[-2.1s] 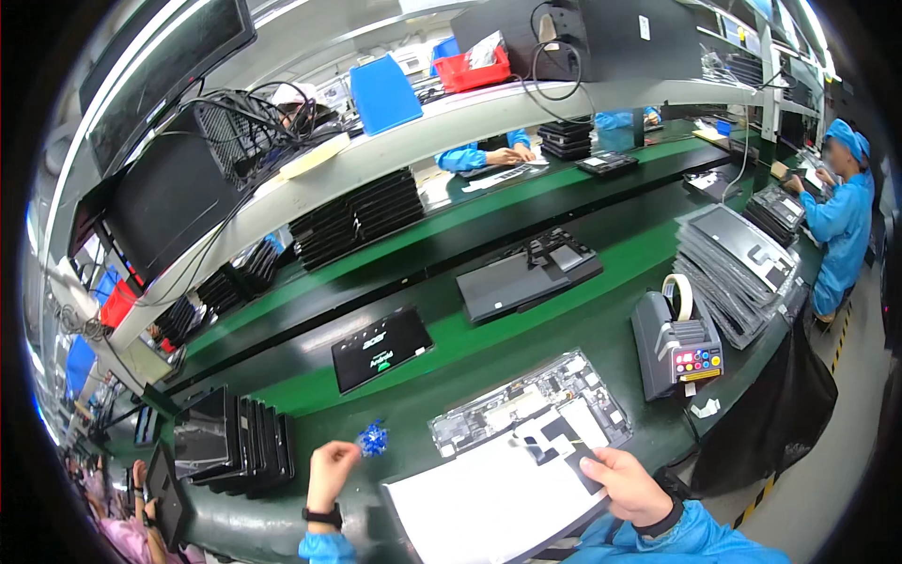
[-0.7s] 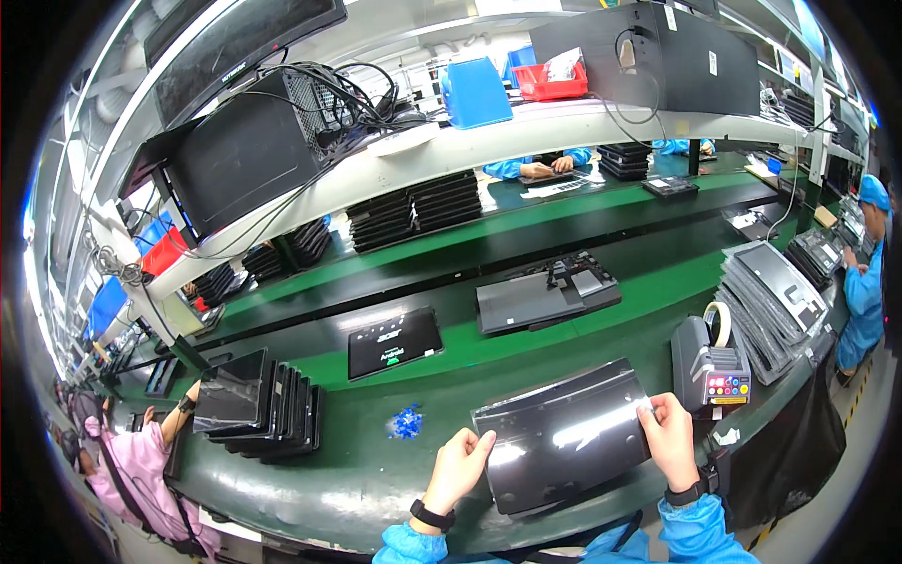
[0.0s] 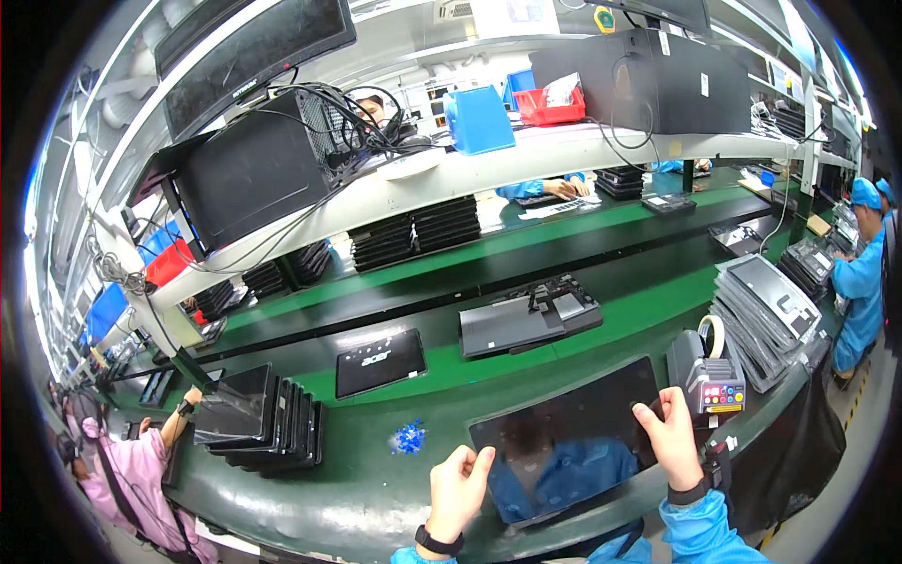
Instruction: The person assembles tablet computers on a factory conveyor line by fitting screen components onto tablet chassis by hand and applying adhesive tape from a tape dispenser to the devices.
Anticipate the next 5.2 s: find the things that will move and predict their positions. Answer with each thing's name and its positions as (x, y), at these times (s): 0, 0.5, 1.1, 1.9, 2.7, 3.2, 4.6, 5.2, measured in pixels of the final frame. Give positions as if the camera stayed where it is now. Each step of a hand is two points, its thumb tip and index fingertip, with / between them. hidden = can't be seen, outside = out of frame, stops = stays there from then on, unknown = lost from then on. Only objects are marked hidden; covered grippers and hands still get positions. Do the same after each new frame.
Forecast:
tablet screen panel: (567, 444) (556, 424) (545, 426) (551, 436) (551, 423) (553, 418) (554, 479) (545, 475)
tablet chassis with circuit board: (560, 421) (557, 432) (556, 424) hidden (540, 431) (549, 423) (569, 476) (557, 474)
small piece of white tape: hidden (715, 421) (713, 441) (481, 416) (488, 405) (447, 441) hidden hidden
small piece of white tape: hidden hidden hidden hidden hidden (711, 427) (663, 424) (632, 413)
left hand: (489, 449)/(474, 470) (483, 433)/(454, 406) (467, 435)/(450, 419) (488, 428)/(469, 411) (481, 417)/(463, 400) (444, 455)/(425, 444) (529, 492)/(530, 483) (522, 492)/(520, 482)
right hand: (636, 411)/(652, 400) (627, 396)/(639, 378) (708, 445)/(700, 450) (500, 418)/(506, 400) (543, 430)/(544, 427) (582, 471)/(587, 439) (654, 429)/(653, 435) (618, 421)/(621, 413)

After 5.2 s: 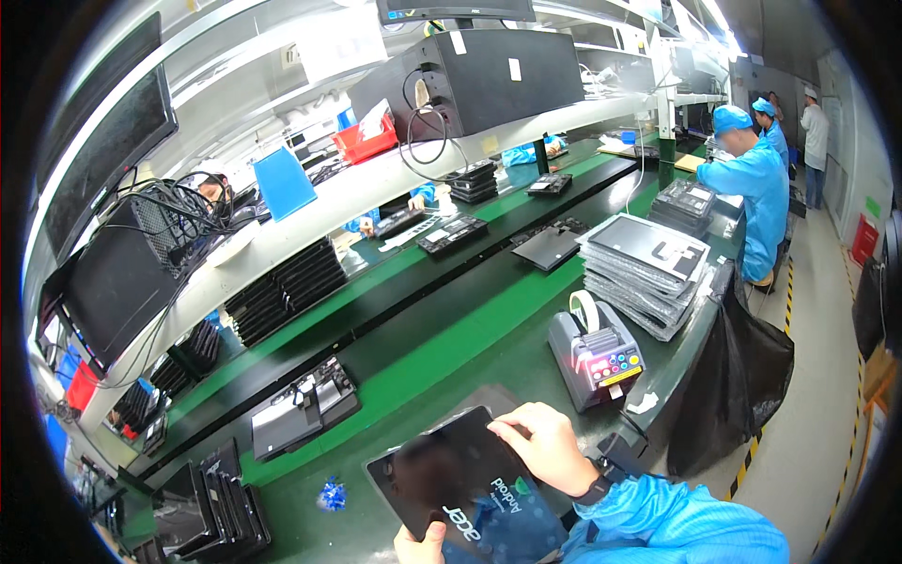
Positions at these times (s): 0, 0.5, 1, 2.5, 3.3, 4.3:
tablet screen panel: (465, 493) (412, 462) (446, 336) (323, 402) stops
tablet chassis with circuit board: (465, 493) (425, 458) hidden hidden hidden hidden
tablet screen panel: (286, 423) (286, 423) (286, 423) (243, 444) (272, 435) (288, 505)
tablet chassis with circuit board: (327, 392) (327, 392) (327, 392) (266, 392) (339, 408) (367, 481)
small piece of white tape: (495, 426) (426, 374) hidden hidden hidden hidden
left hand: (439, 519)/(437, 509) (356, 530)/(367, 510) outside outside (276, 468)/(303, 479) (307, 539)/(296, 531)
right hand: (500, 430)/(501, 421) (440, 398)/(446, 414) (443, 306)/(437, 311) (313, 338)/(322, 339) (394, 374)/(397, 376) (409, 446)/(428, 443)

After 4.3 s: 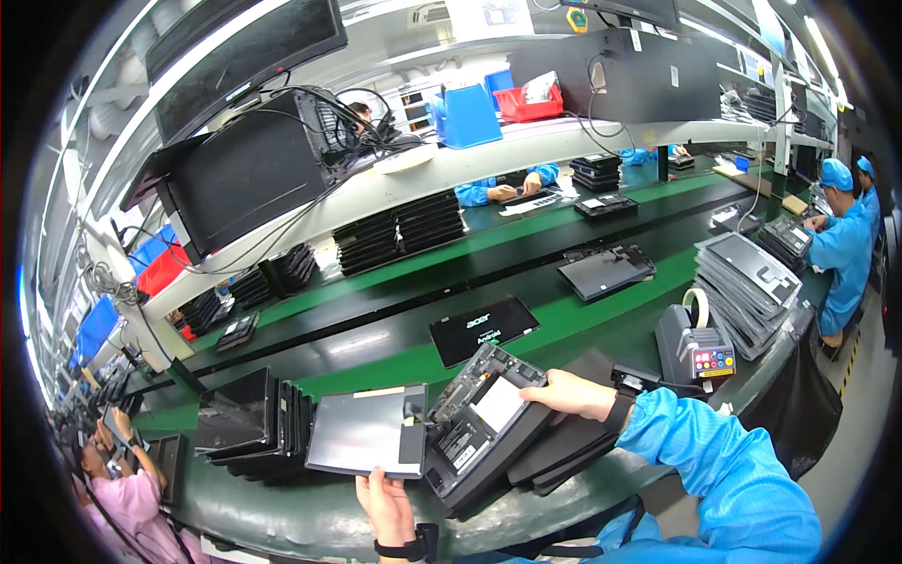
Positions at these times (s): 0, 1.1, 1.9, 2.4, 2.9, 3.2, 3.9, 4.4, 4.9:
tablet screen panel: (366, 431) (496, 415) (555, 436) (558, 443) (558, 444) (562, 440) (556, 435) (524, 462) (633, 375)
tablet chassis with circuit board: (482, 416) (632, 330) stops
left hand: (379, 469)/(370, 459) (543, 459)/(525, 448) (509, 399)/(500, 408) (511, 405)/(499, 416) (512, 411)/(497, 416) (519, 409)/(508, 407) (414, 436)/(401, 437) (412, 437)/(419, 431) (615, 353)/(589, 346)
right hand: (522, 393)/(534, 397) (596, 420)/(592, 420) (618, 404)/(606, 402) (620, 404)/(607, 404) (618, 407)/(606, 405) (617, 408)/(605, 405) (621, 402)/(610, 399) (605, 411)/(587, 416) (716, 346)/(688, 350)

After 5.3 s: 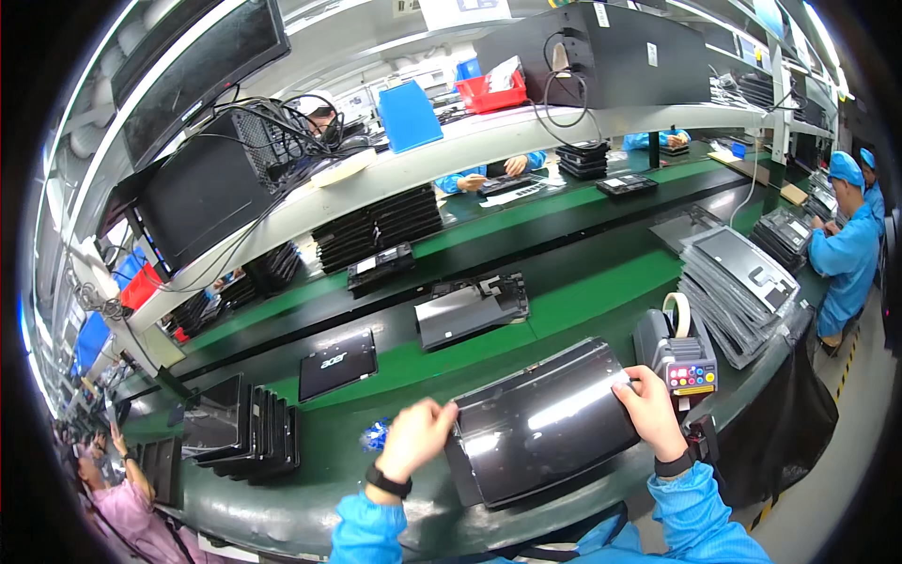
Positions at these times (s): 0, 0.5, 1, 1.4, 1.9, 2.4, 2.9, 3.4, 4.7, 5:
tablet screen panel: (547, 424) (538, 420) (533, 409) (512, 412) (519, 404) (501, 426) (506, 425) (486, 385) (499, 450) (496, 456)
tablet chassis with circuit board: (536, 369) (528, 421) (508, 417) (514, 403) (521, 396) (453, 436) (472, 434) (487, 381) (518, 446) (513, 456)
small piece of white tape: hidden hidden hidden (676, 401) (716, 399) (439, 392) (448, 387) (364, 393) hidden hidden
small piece of white tape: hidden hidden hidden hidden hidden hidden hidden (688, 402) (685, 402) (613, 413)
left hand: (459, 406)/(446, 419) (469, 428)/(458, 454) (461, 423)/(439, 404) (444, 417)/(418, 396) (446, 418)/(420, 399) (454, 415)/(429, 396) (451, 409)/(426, 390) (356, 417)/(338, 403) (456, 458)/(459, 445) (460, 463)/(462, 450)
right hand: (616, 386)/(620, 375) (603, 382)/(618, 372) (604, 374)/(617, 365) (612, 387)/(626, 378) (709, 399)/(703, 405) (461, 377)/(461, 357) (469, 382)/(482, 373) (504, 490)/(501, 466) (693, 403)/(681, 407) (613, 410)/(617, 410)

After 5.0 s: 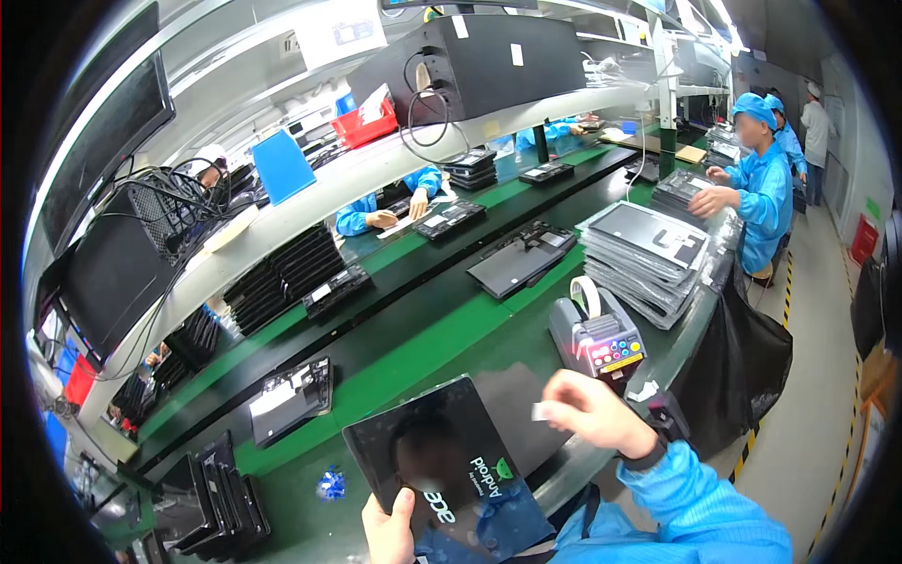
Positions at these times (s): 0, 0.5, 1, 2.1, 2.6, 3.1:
tablet screen panel: (445, 477) (447, 479) (458, 477) (551, 391) (488, 423) (500, 417)
tablet chassis with circuit board: (445, 477) (447, 479) (458, 477) (551, 391) (488, 423) (500, 417)
stack of black foam pads: (514, 416) (514, 416) (514, 416) (379, 364) (342, 359) (342, 359)
small piece of white tape: hidden hidden hidden (481, 417) (431, 452) (448, 432)
small piece of white tape: (540, 412) (479, 403) (467, 395) (622, 337) (527, 364) (539, 368)
left hand: (412, 491)/(411, 478) (416, 495)/(412, 479) (406, 489)/(409, 472) (397, 394)/(399, 385) (310, 449)/(311, 448) (275, 446)/(268, 439)
right hand: (548, 406)/(554, 404) (504, 391)/(513, 387) (498, 481)/(489, 482) (590, 420)/(584, 405) (519, 438)/(512, 431) (526, 431)/(524, 423)

